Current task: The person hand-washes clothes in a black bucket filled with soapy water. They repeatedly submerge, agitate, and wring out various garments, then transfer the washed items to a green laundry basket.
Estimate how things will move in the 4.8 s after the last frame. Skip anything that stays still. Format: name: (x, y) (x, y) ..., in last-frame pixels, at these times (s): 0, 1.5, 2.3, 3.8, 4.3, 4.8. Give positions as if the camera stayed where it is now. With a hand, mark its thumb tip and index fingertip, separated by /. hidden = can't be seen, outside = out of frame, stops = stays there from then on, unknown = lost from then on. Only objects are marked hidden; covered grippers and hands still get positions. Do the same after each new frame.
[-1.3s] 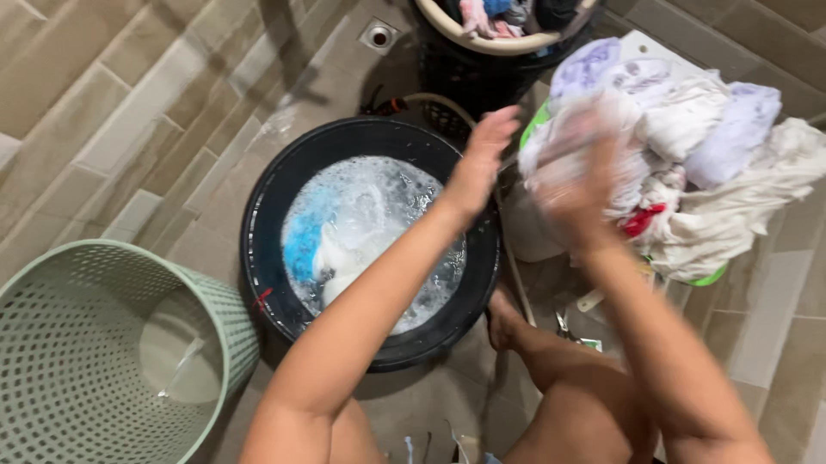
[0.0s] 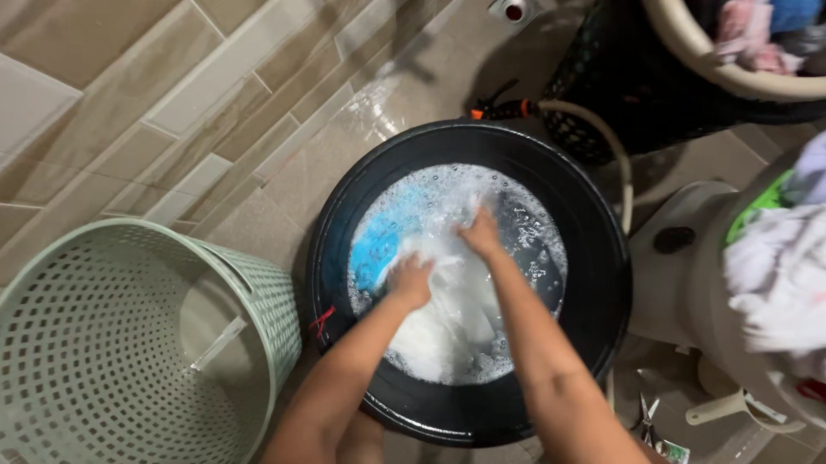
small white garment: (458, 222) (498, 273) (588, 210) (532, 309) (498, 292) (517, 298)
left hand: (423, 283)/(431, 264) (459, 260)/(452, 253) (536, 256)/(529, 222) (563, 361)/(570, 354) (527, 280)/(536, 246) (557, 288)/(569, 256)
right hand: (459, 229)/(474, 209) (534, 253)/(538, 250) (594, 216)/(595, 194) (525, 261)/(506, 260) (550, 256)/(531, 247) (502, 322)/(484, 278)

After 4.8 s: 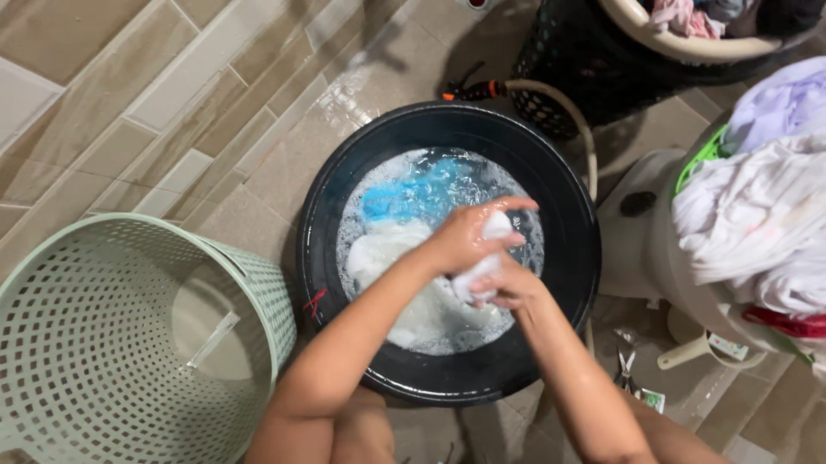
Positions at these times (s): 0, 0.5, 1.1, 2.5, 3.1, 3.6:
small white garment: (484, 258) (472, 241) outside outside outside hidden
left hand: (516, 242)/(525, 213) (486, 228)/(483, 222) outside outside (676, 176)/(741, 148) (398, 235)/(394, 213)
right hand: (473, 281)/(456, 246) (445, 260)/(460, 247) outside outside outside (453, 199)/(469, 175)

